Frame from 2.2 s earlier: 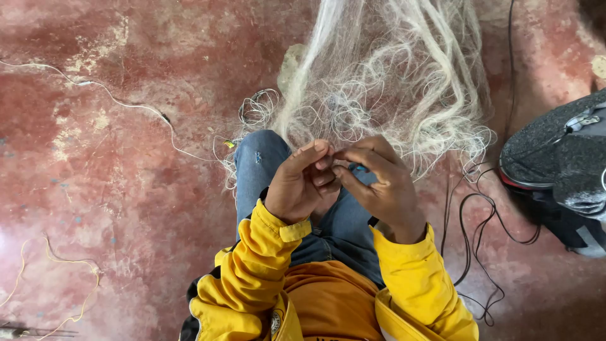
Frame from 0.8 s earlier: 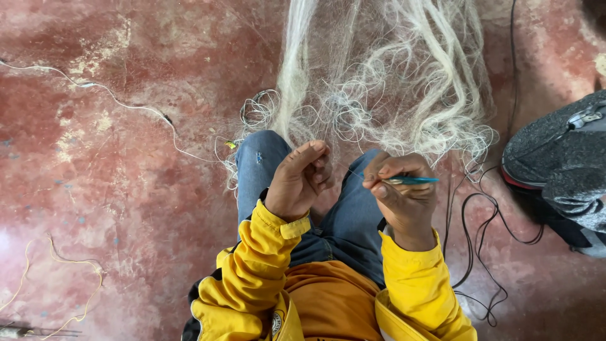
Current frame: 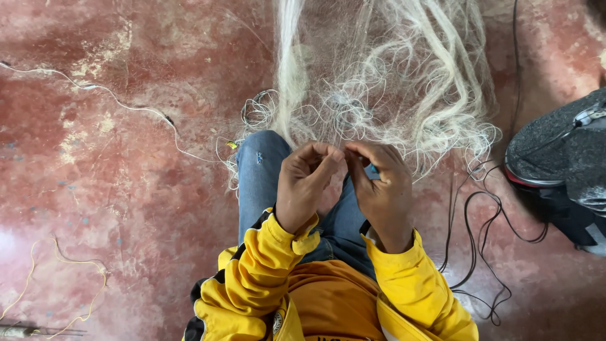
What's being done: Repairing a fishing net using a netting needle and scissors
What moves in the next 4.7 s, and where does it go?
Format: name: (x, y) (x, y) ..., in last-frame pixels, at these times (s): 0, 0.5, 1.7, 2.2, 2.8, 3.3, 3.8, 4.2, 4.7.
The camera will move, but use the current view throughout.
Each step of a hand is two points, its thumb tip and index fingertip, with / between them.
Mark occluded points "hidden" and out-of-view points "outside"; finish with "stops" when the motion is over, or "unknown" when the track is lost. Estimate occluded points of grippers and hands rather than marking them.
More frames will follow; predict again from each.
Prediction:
blue netting needle: (396, 164) (390, 155) (373, 162) (370, 162) (352, 207) (351, 232) (349, 200) (357, 164) (360, 155)
left hand: (340, 154)/(342, 155) (326, 148)/(335, 147) (334, 153)/(337, 148) (334, 151)/(336, 149) (316, 143)/(318, 144) (318, 147)/(319, 148) (326, 164)/(319, 124) (325, 167)/(332, 136) (318, 152)/(338, 132)
right hand: (347, 149)/(346, 141) (361, 147)/(357, 145) (347, 149)/(346, 147) (342, 150)/(341, 145) (330, 206)/(324, 201) (320, 223)/(307, 215) (362, 199)/(324, 189) (349, 166)/(349, 154) (367, 165)/(365, 151)

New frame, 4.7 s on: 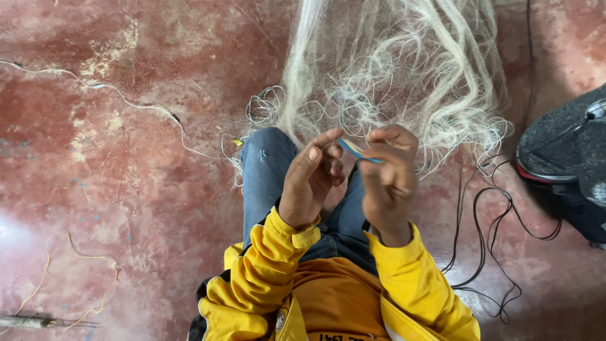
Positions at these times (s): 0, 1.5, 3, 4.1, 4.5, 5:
blue netting needle: (358, 152) (413, 179) (356, 150) (347, 143) (384, 149) (396, 155)
white fishing net: (394, 81) (391, 80) (383, 80) (363, 79) (365, 81) (373, 81)
left hand: (316, 149)/(337, 129) (312, 149)/(322, 138) (310, 135)/(315, 147) (322, 136)/(329, 147) (311, 134)/(314, 142) (314, 132)/(323, 133)
right hand: (365, 162)/(364, 148) (393, 188)/(391, 197) (359, 151)/(349, 140) (363, 148)/(356, 136) (361, 154)/(365, 131) (379, 159)/(376, 156)

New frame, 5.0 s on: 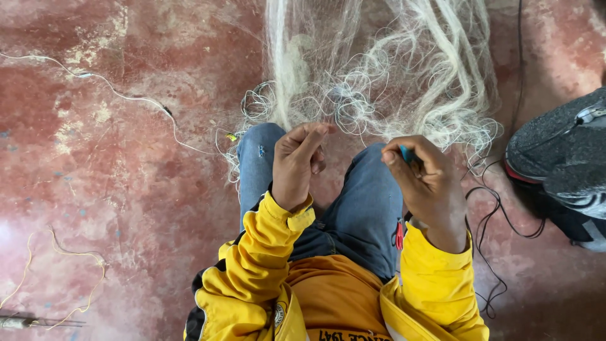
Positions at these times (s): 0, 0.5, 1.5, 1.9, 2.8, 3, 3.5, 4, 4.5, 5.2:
blue netting needle: (405, 153) (401, 204) (404, 204) (409, 201) (402, 200) (395, 202) (393, 199) (396, 200) (404, 202) (426, 181)
white fishing net: (383, 78) (392, 79) (402, 78) (401, 78) (403, 78) (403, 78) (403, 78) (402, 79) (394, 80) (392, 81)
left hand: (322, 128)/(331, 129) (330, 130)/(333, 130) (304, 128)/(314, 128) (306, 135)/(313, 135) (300, 129)/(305, 124) (299, 128)/(297, 127) (293, 128)/(296, 129) (291, 142)/(295, 142) (278, 149)/(284, 151) (306, 172)/(291, 154)
right hand: (388, 157)/(384, 154) (375, 205)/(370, 198) (376, 203)/(371, 194) (384, 200)/(377, 193) (379, 200)/(371, 191) (373, 202)/(366, 194) (371, 199)/(365, 191) (372, 199)/(364, 190) (378, 202)/(370, 195) (406, 179)/(397, 165)

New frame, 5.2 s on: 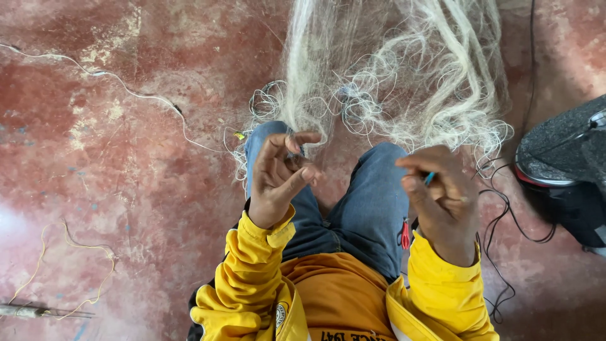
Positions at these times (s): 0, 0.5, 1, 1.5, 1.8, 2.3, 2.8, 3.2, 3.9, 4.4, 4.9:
blue netting needle: (429, 178) (358, 178) (337, 192) (422, 243) (459, 262) (447, 235) (438, 265) (418, 283) (414, 305) (436, 326) (358, 164)
white fishing net: (396, 78) (396, 77) (397, 76) (407, 76) (414, 78) (417, 77) (416, 75) (415, 76) (421, 76) (430, 79) (428, 77)
left hand: (309, 168)/(294, 150) (308, 174)/(305, 152) (321, 172)/(317, 155) (323, 158)/(311, 145) (317, 159)/(303, 140) (316, 157)/(301, 139) (330, 159)/(314, 147) (328, 154)/(316, 145) (329, 157)/(313, 153) (340, 171)/(319, 151) (335, 149)/(321, 154)
right hand: (409, 176)/(400, 162) (369, 177)/(358, 169) (349, 191)/(336, 184) (415, 250)/(402, 242) (451, 264)/(445, 259) (448, 240)/(442, 226) (440, 275)/(421, 265) (423, 290)/(404, 282) (420, 309)/(401, 305) (444, 332)/(421, 333) (370, 164)/(361, 157)

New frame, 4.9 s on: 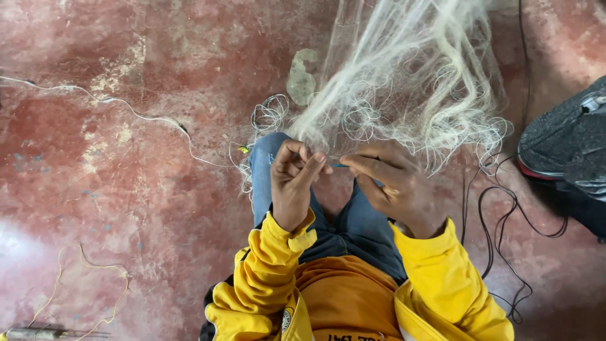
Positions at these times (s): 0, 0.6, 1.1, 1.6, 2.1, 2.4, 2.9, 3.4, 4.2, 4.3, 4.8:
blue netting needle: (342, 166) (391, 153) (353, 146) (358, 129) (368, 124) (373, 131) (386, 203) (401, 185) (406, 136) (408, 133) (408, 155)
left hand: (322, 154)/(309, 160) (317, 153)/(301, 156) (306, 153)/(292, 156) (309, 152)/(293, 154) (310, 151)/(296, 154) (308, 151)/(297, 155) (324, 155)/(300, 156) (317, 152)/(300, 157) (333, 164)/(309, 157) (332, 163)/(310, 157) (318, 164)/(303, 155)
right hand: (354, 166)/(344, 160) (399, 164)/(385, 159) (353, 148)/(348, 139) (354, 126)/(352, 125) (362, 121)/(361, 119) (368, 129)/(366, 127) (364, 205)/(356, 198) (369, 187)/(362, 182) (381, 135)/(373, 135) (383, 134)/(374, 133) (387, 161)/(376, 160)

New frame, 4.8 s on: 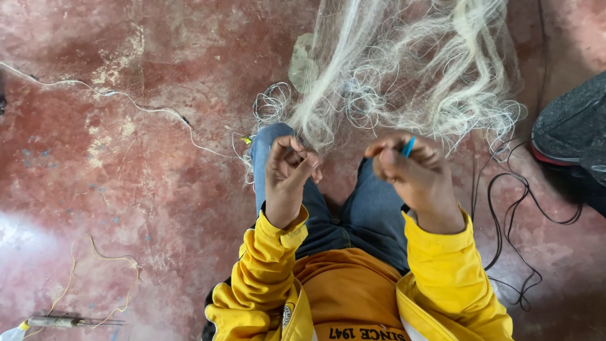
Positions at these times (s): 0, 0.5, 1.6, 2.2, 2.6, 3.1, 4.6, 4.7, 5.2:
blue netting needle: (407, 148) (340, 200) hidden (340, 170) (370, 220) (360, 190) (424, 191) (426, 179) (451, 172)
white fishing net: (405, 72) (412, 74) (413, 75) (412, 74) (409, 73) (408, 75) (413, 76) (413, 76) (421, 77)
left hand: (316, 158)/(300, 150) (321, 178)/(303, 152) (300, 162)/(308, 150) (307, 155)/(317, 151) (316, 168)/(309, 145) (327, 171)/(307, 150) (334, 165)/(312, 151) stops
right hand: (385, 155)/(374, 153) (350, 197)/(326, 195) (370, 210)/(361, 209) (342, 178)/(337, 156) (364, 222)/(360, 220) (349, 194)/(342, 186) (406, 206)/(392, 184) (410, 198)/(394, 176) (432, 191)/(414, 178)

